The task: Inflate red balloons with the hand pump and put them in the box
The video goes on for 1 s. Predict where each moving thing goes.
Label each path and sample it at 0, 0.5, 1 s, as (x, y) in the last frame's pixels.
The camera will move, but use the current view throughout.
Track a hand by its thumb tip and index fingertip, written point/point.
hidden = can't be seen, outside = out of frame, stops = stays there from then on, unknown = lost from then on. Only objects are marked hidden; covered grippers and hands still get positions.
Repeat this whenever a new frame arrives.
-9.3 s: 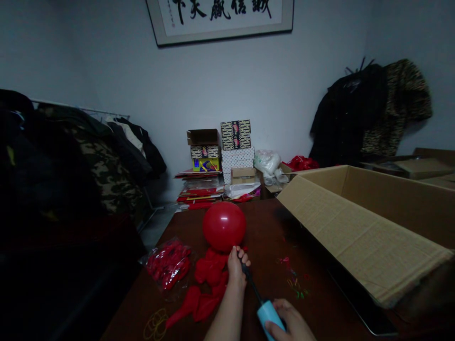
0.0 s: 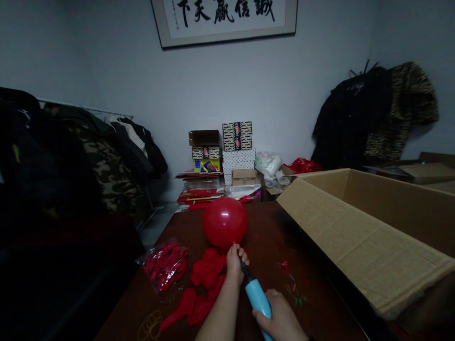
blue and black hand pump: (258, 298) (274, 327) (267, 314)
left hand: (237, 242)/(237, 249) (231, 231)/(231, 238) (232, 235)/(232, 241)

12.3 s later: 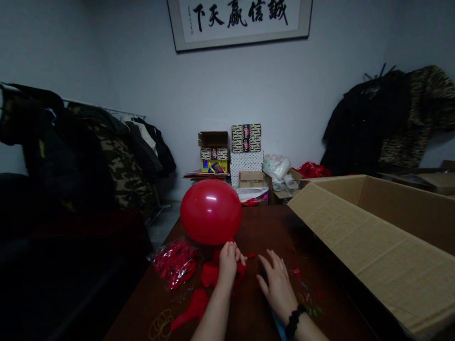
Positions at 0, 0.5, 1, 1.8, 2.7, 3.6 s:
inflated red balloon: (210, 212) (242, 199) (266, 232) (258, 236) (259, 240) (267, 241)
left hand: (234, 239)/(236, 251) (239, 242)/(241, 245) (235, 247)/(239, 252) (231, 247)/(237, 247) (242, 242)/(243, 244) (251, 246)/(253, 246)
right hand: (262, 275)/(260, 258) (237, 248)/(228, 235) (236, 240)/(238, 241) (240, 246)/(235, 244) (254, 238)/(252, 215) (297, 266)/(299, 264)

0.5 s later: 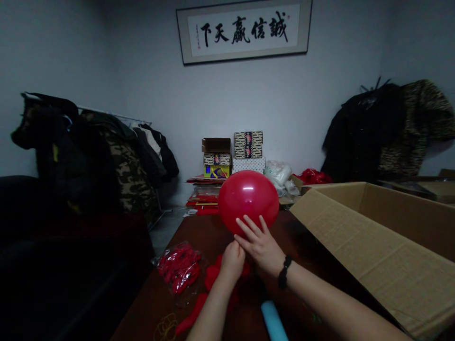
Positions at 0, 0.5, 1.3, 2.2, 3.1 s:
inflated red balloon: (248, 203) (271, 235) (265, 238) (265, 242) (272, 244)
left hand: (245, 245)/(247, 248) (243, 248)/(246, 253) (239, 248)/(245, 248) (249, 244)/(250, 246) (257, 248)/(259, 249)
right hand: (244, 249)/(235, 238) (243, 242)/(244, 243) (247, 247)/(243, 245) (261, 240)/(258, 218) (301, 272)/(303, 270)

